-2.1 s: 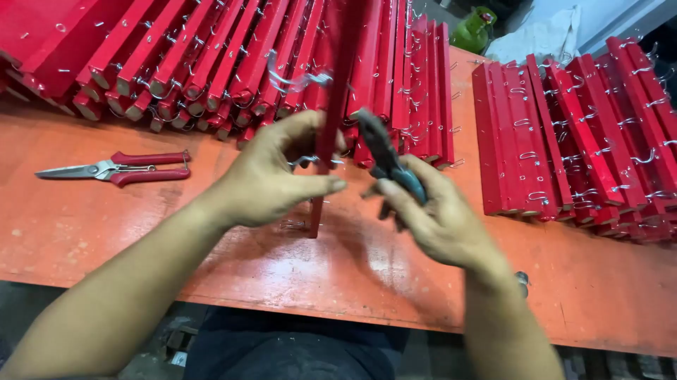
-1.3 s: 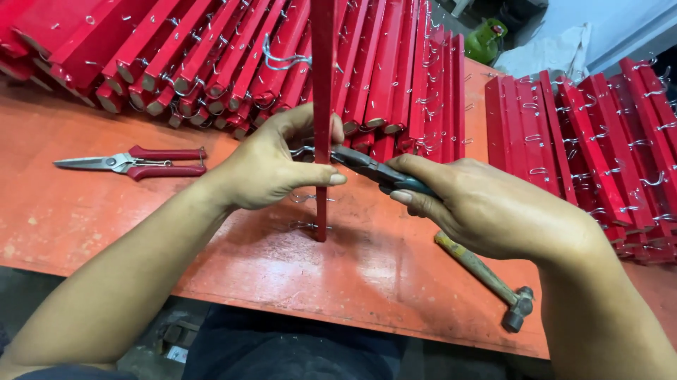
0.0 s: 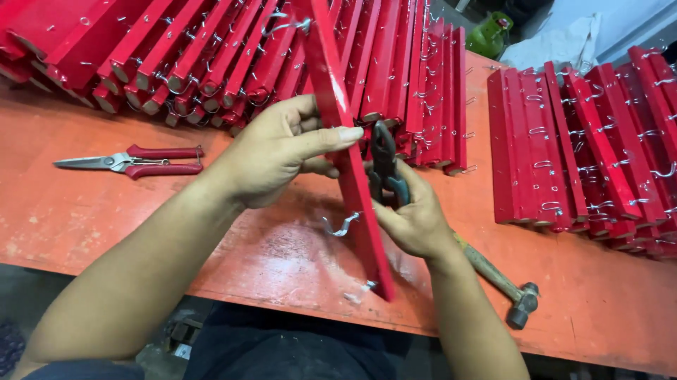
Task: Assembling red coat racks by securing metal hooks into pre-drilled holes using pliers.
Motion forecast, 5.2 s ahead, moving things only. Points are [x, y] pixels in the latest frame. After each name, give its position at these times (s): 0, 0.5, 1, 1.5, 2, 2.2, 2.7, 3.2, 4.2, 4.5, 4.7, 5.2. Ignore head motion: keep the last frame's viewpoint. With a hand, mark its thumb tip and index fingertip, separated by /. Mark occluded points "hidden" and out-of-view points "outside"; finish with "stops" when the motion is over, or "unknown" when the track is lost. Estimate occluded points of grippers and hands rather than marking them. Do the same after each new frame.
teal-handled pliers: [386, 171] [406, 146] [465, 152] [410, 216] [385, 194] [377, 195] [360, 198] [356, 197] [380, 207] [380, 207] [382, 208] [372, 217]
red coat rack with hooks: [344, 142] [366, 151] [428, 160] [393, 198] [358, 205] [350, 207] [331, 216] [325, 211] [316, 229] stops
left hand: [356, 135]/[361, 121] [382, 129]/[361, 114] [396, 192]/[379, 178] [388, 217]/[400, 184] [336, 161]/[350, 148] [336, 163]/[344, 153] [299, 75]/[354, 110] [313, 80]/[352, 103] [321, 114]/[335, 139] [327, 119]/[337, 138] [328, 123]/[334, 143] [323, 122]/[329, 143]
right hand: [361, 196]/[363, 171] [359, 194]/[382, 141] [454, 186]/[442, 148] [435, 162]/[394, 172] [368, 196]/[357, 200] [353, 201]/[351, 198] [334, 211]/[338, 204] [329, 213]/[335, 208] [381, 208]/[366, 220] [383, 209]/[369, 220] [384, 216]/[367, 223] [369, 204]/[368, 236]

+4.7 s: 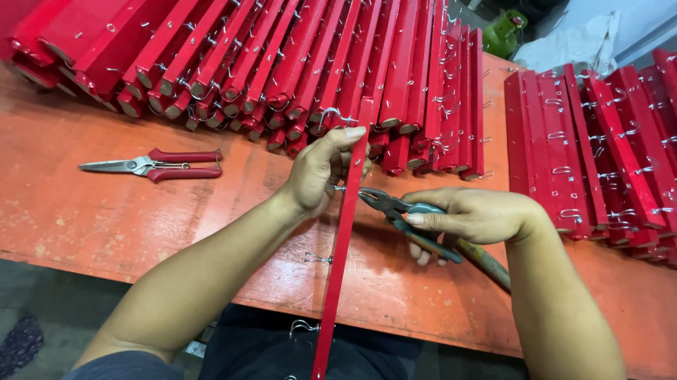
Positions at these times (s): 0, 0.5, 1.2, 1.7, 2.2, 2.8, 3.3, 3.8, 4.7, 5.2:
teal-handled pliers: [406, 215] [395, 224] [392, 227] [392, 133] [396, 136] [403, 154] [398, 172] [396, 172] [388, 177] [428, 180]
red coat rack with hooks: [343, 234] [337, 236] [330, 225] [337, 227] [341, 231] [343, 232] [354, 229] [356, 231] [356, 231] [353, 237]
left hand: [356, 131]/[360, 150] [350, 130]/[354, 150] [331, 103]/[356, 143] [355, 109]/[364, 112] [359, 113]/[368, 113] [358, 108]/[366, 105] [358, 134]/[359, 104] [361, 119]/[366, 92] [380, 28]/[395, 103] [397, 76]/[389, 121]
right hand: [409, 223]/[391, 230] [392, 211]/[391, 242] [378, 224]/[378, 246] [365, 146]/[372, 162] [371, 149]/[374, 164] [382, 153]/[373, 167] [374, 170]/[375, 179] [377, 182]/[368, 175] [367, 191]/[356, 185] [426, 195]/[412, 195]

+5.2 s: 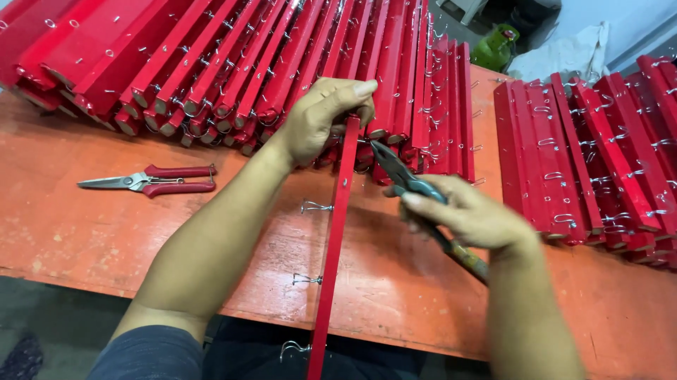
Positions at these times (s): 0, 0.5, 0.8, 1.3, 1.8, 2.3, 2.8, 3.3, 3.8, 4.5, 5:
teal-handled pliers: [410, 187] [418, 176] [418, 170] [377, 191] [383, 196] [356, 255] [476, 194] [536, 110] [498, 104] [490, 107] [510, 113]
red coat rack with hooks: [334, 243] [343, 240] [341, 237] [331, 229] [346, 231] [357, 236] [372, 211] [514, 118] [490, 121] stops
left hand: [369, 87]/[366, 130] [386, 104]/[369, 128] [383, 102]/[370, 124] [367, 89]/[363, 118] [369, 69]/[377, 113] [390, 73]/[393, 119] [407, 103]/[410, 94] [406, 133]/[409, 113] [447, 133]/[446, 113] [464, 145]/[459, 124] [461, 144]/[453, 124]
right hand: [408, 201]/[396, 202] [426, 179]/[412, 193] [426, 171]/[402, 178] [382, 173]/[372, 213] [377, 203]/[360, 199] [371, 233]/[354, 220] [448, 181]/[468, 168] [507, 132]/[528, 142] [487, 126]/[502, 124] [482, 127]/[494, 126] [504, 130]/[508, 131]

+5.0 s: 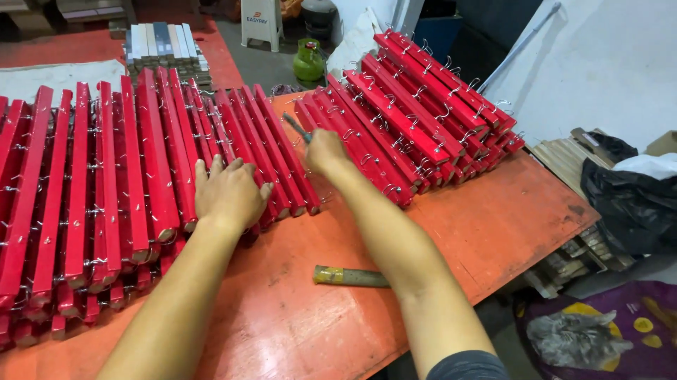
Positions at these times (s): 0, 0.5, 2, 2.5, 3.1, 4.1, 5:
teal-handled pliers: [301, 131] [359, 123] [338, 135] [295, 193] [268, 157] [175, 289] [177, 310]
red coat rack with hooks: [373, 129] [370, 130] [311, 111] [232, 166] [214, 192] [170, 344] [158, 363]
left hand: [266, 186]/[253, 171] [270, 181]/[258, 166] [241, 169]/[236, 135] [206, 171]/[206, 170] [190, 246]/[170, 233] [61, 249]/[63, 226] outside/[75, 249]
right hand: [305, 147]/[313, 144] [372, 135]/[378, 135] [357, 132]/[350, 128] [295, 179]/[300, 164] [217, 157]/[239, 152] [138, 341]/[152, 308] [150, 369]/[157, 336]

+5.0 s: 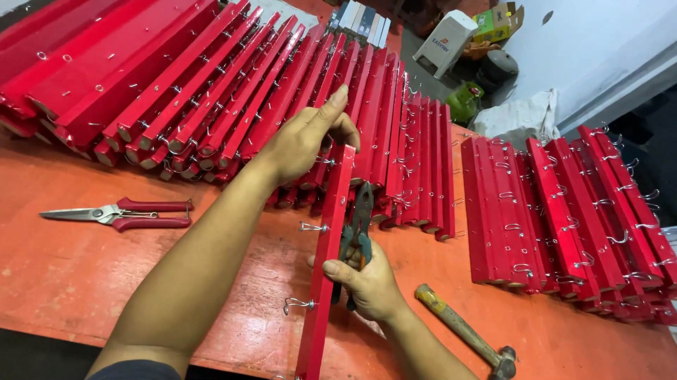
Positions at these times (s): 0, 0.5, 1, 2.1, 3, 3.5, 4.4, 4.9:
teal-handled pliers: [357, 237] [358, 239] [353, 240] [404, 211] [353, 225] [356, 245] [354, 233] [389, 255]
red coat rack with hooks: [326, 264] [328, 262] [324, 267] [330, 264] [326, 255] [334, 252] [322, 253] [323, 259]
left hand: [340, 93]/[356, 154] [324, 85]/[359, 152] [351, 111]/[350, 157] [370, 142]/[355, 169] [353, 116]/[351, 150] [331, 116]/[360, 138] [335, 168]/[347, 160] [348, 190]/[360, 173]
right hand: [325, 265]/[325, 244] [326, 270]/[329, 249] [321, 277]/[324, 250] [411, 215]/[402, 229] [354, 221]/[335, 241] [335, 268]/[331, 246] [335, 266]/[335, 243] [396, 258]/[385, 278]

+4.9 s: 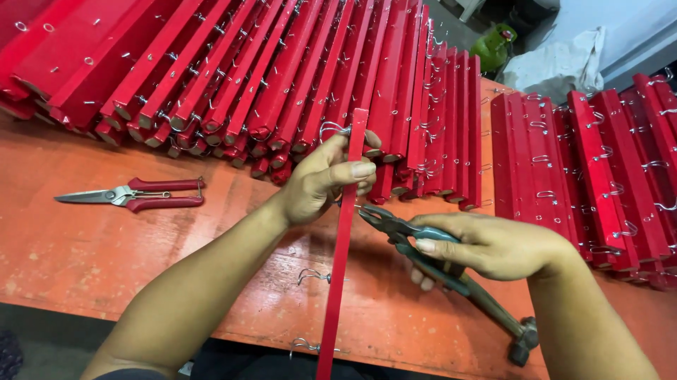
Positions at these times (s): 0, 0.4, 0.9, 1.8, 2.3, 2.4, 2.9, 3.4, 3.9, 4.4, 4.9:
teal-handled pliers: [413, 240] [403, 229] [354, 251] [378, 188] [358, 190] [356, 191] [357, 192] [393, 216] [388, 211] [347, 241] [358, 217]
red coat rack with hooks: [341, 245] [333, 239] [331, 230] [361, 155] [337, 156] [336, 159] [324, 161] [327, 160] [323, 159] [321, 159] [315, 159]
left hand: [366, 170]/[380, 148] [355, 159]/[371, 143] [349, 145]/[361, 136] [314, 129]/[361, 115] [317, 125]/[347, 121] [323, 139]/[348, 130] [343, 140]/[339, 142] [346, 141]/[344, 150] [342, 140]/[343, 149] [338, 133]/[332, 160] [320, 111]/[327, 137]
right hand: [420, 244]/[407, 263] [402, 226]/[410, 259] [368, 234]/[349, 278] [341, 222]/[354, 202] [324, 219]/[338, 205] [318, 220]/[332, 205] [332, 217]/[335, 200] [396, 217]/[386, 226] [390, 208]/[383, 230] [357, 220]/[345, 266] [350, 227]/[351, 233]

